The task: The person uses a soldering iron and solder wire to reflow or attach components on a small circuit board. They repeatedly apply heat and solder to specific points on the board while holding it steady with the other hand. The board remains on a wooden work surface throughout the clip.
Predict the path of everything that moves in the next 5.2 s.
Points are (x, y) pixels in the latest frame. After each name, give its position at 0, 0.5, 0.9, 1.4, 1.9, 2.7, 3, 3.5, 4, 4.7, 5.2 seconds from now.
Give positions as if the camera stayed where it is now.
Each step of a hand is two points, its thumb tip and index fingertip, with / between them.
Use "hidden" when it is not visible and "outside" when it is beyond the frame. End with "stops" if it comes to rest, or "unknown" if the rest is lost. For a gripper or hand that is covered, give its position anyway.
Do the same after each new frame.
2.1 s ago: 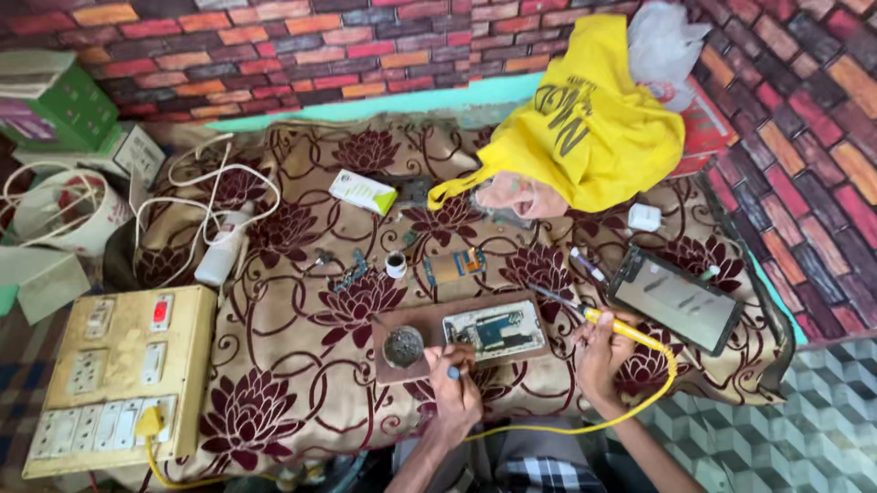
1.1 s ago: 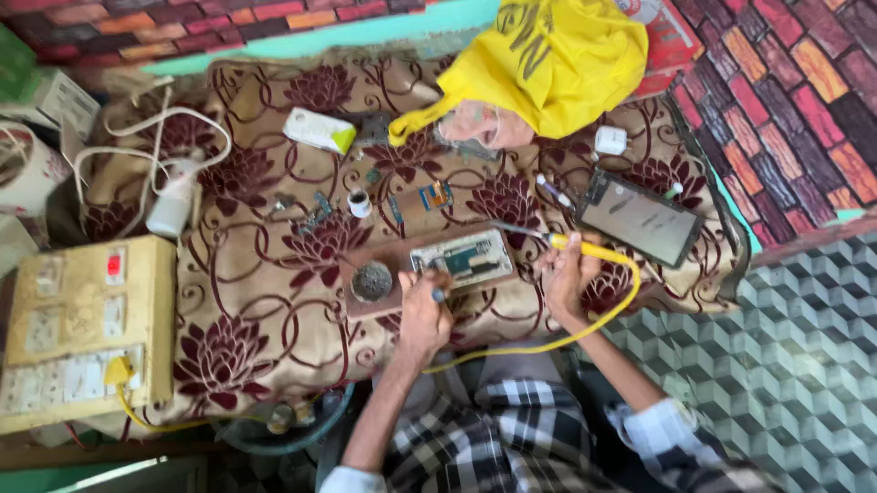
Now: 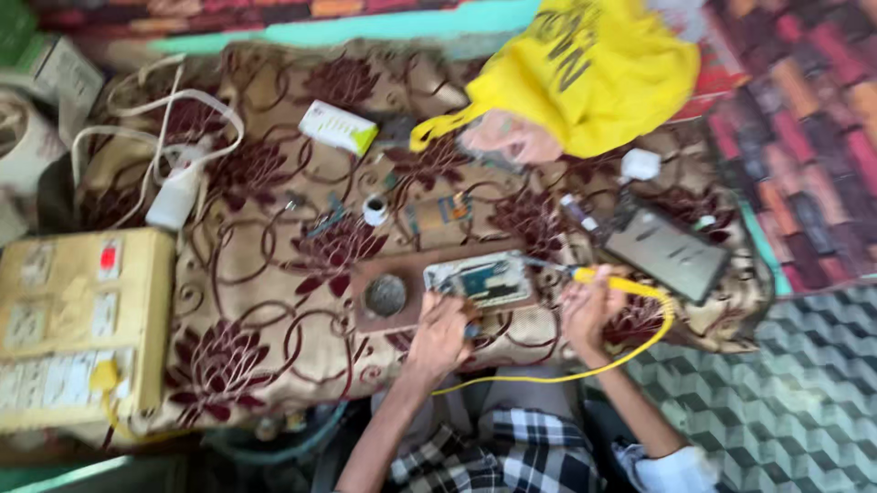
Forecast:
yellow soldering iron: (592, 278) (582, 274) (575, 291) (572, 287) (572, 289) (578, 290) (575, 288) stops
small screwdriver with blue-grey cap: (470, 329) (429, 318) (408, 311) (427, 312) (411, 306) (432, 316) (424, 319) (397, 313) stops
left hand: (466, 346)/(465, 322) (438, 324)/(442, 306) (420, 301)/(425, 298) (430, 312)/(437, 303) (422, 302)/(429, 296) (436, 315)/(444, 304) (426, 312)/(437, 309) (408, 306)/(419, 303) stops
right hand: (605, 276)/(597, 283) (590, 276)/(583, 278) (583, 278)/(577, 286) (579, 275)/(578, 287) (579, 278)/(579, 289) (591, 277)/(586, 288) (582, 278)/(581, 288) stops

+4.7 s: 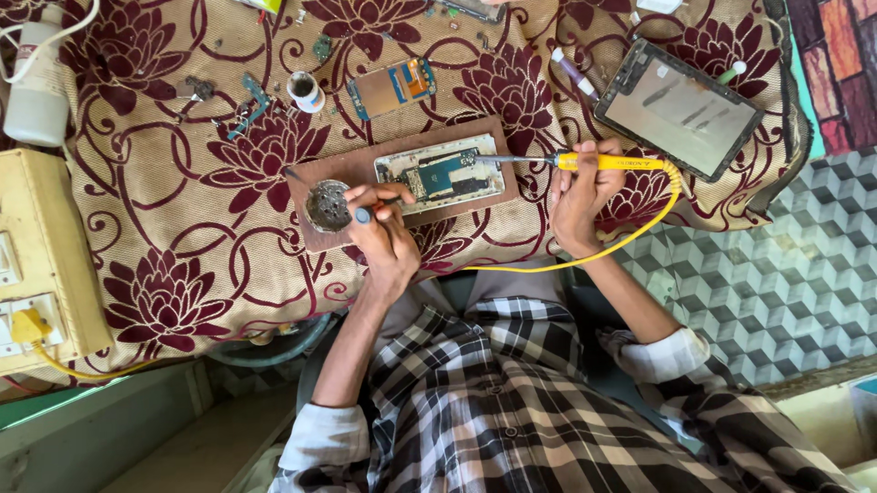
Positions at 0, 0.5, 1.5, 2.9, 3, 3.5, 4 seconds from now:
small screwdriver with blue-grey cap: (364, 214) (362, 214) (389, 220) (406, 220) (409, 226) (414, 220) (419, 219)
left hand: (377, 201)/(386, 195) (376, 202)/(386, 198) (397, 210)/(405, 201) (410, 217)/(417, 202) (410, 219)/(419, 202) (413, 216)/(422, 202) (419, 209)/(426, 201)

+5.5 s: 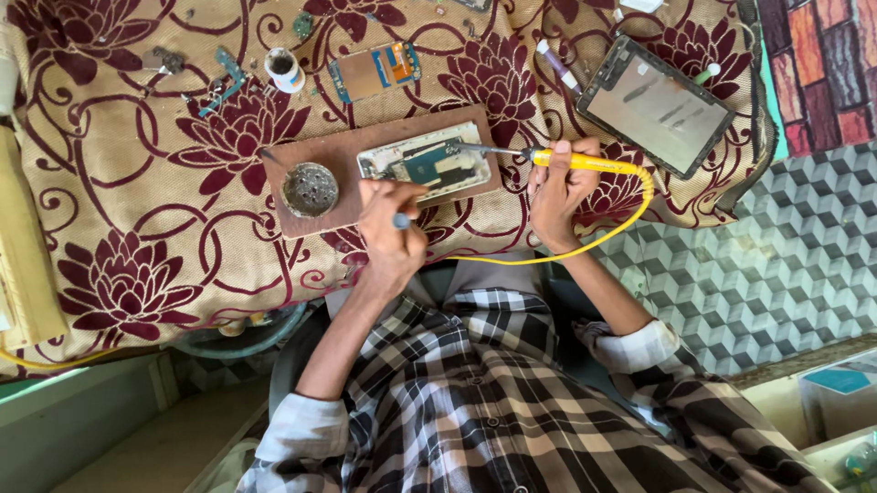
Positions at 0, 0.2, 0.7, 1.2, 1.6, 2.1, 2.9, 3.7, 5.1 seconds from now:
small screwdriver with blue-grey cap: (401, 219) (427, 220) (438, 225) (440, 225) (434, 227) (435, 225) (438, 228) (438, 228) (429, 225)
left hand: (402, 204)/(414, 189) (422, 214)/(434, 186) (424, 215)/(444, 188) (428, 220)/(447, 187) (426, 221)/(443, 190) (425, 223)/(445, 188) (422, 219)/(445, 189) (422, 219)/(444, 190) (420, 214)/(437, 191)

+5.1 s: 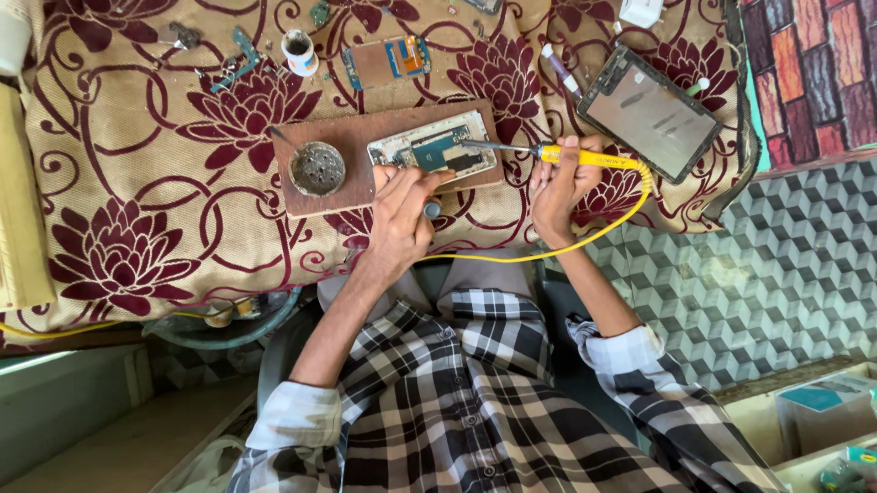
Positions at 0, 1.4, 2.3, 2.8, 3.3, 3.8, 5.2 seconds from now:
yellow soldering iron: (556, 155) (563, 153) (570, 149) (577, 147) (576, 185) (585, 209) (366, 238)
small screwdriver with blue-grey cap: (432, 208) (426, 210) hidden hidden (387, 364) (386, 241) hidden
left hand: (422, 198)/(442, 173) (423, 198)/(438, 175) (444, 336)/(455, 326) (507, 435)/(495, 435) (478, 327)/(464, 332) (403, 225)/(372, 203) (429, 231)/(435, 209)
right hand: (572, 140)/(566, 154) (580, 140)/(573, 154) (588, 139)/(580, 142) (596, 143)/(579, 145) (607, 183)/(585, 199) (634, 223)/(594, 198) (352, 242)/(359, 222)

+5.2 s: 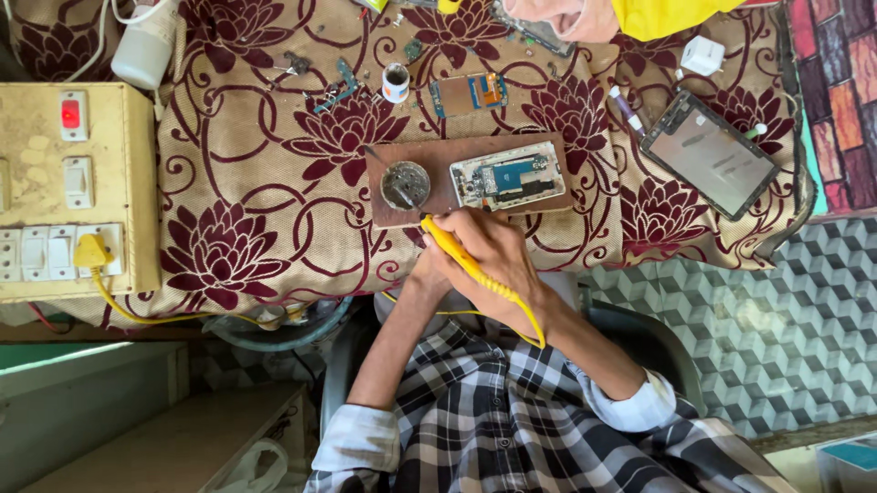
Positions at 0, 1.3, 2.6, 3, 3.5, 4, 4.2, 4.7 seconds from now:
yellow soldering iron: (447, 241) (451, 225) (450, 221) (460, 206) (660, 141) (635, 164) stops
small screwdriver with blue-grey cap: hidden hidden hidden hidden (483, 242) (463, 199) (476, 195) (470, 187)
left hand: (477, 250)/(485, 229) (486, 249)/(492, 224) (486, 246)/(493, 223) (480, 250)/(494, 228) (467, 237)/(489, 222) (468, 201)/(476, 186) (474, 198)/(485, 181) (477, 183)/(484, 169)
right hand: (432, 245)/(442, 226) (434, 225)/(447, 211) (437, 223)/(450, 216) (447, 208)/(460, 203) (680, 153)/(661, 131) (667, 163)/(635, 156) (660, 157)/(629, 157) (659, 165)/(632, 149)

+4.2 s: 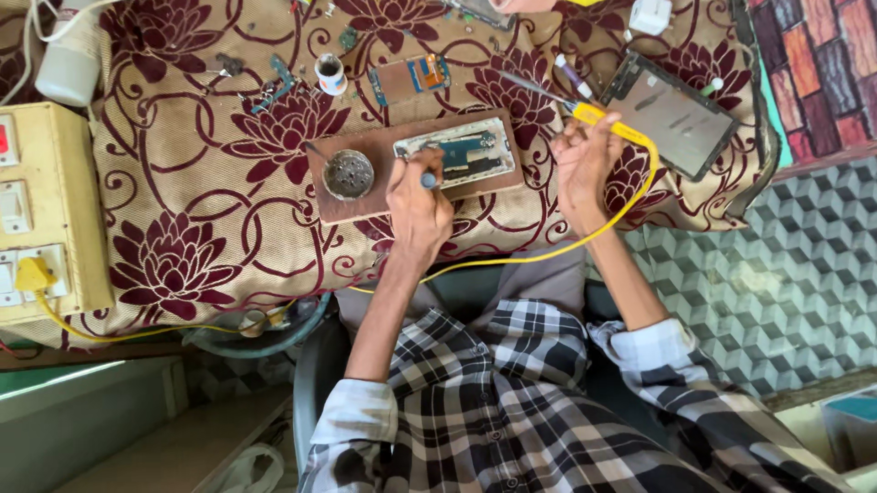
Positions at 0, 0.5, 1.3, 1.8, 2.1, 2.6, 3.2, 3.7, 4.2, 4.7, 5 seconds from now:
yellow soldering iron: (592, 115) (588, 121) (577, 137) (580, 150) (576, 146) (588, 136) (582, 145) (580, 139) stops
small screwdriver with blue-grey cap: (428, 177) (418, 170) (404, 164) (411, 179) (417, 180) (436, 175) (434, 178) (434, 174) (432, 179) (428, 179) (418, 180)
left hand: (427, 180)/(433, 162) (424, 164)/(430, 149) (420, 160)/(426, 150) (421, 175)/(429, 156) (422, 177)/(434, 160) (435, 187)/(451, 163) (438, 177)/(452, 158) (438, 173)/(452, 157) (437, 174)/(451, 156) (438, 169)/(447, 161) (428, 169)/(438, 162)
right hand: (615, 116)/(586, 119) (615, 124)/(588, 111) (602, 131)/(589, 137) (599, 131)/(584, 141) (588, 130)/(579, 141) (600, 126)/(590, 132) (601, 127)/(590, 140) (599, 127)/(587, 141) (601, 128)/(585, 141) (596, 126)/(586, 141) (594, 123)/(583, 139)

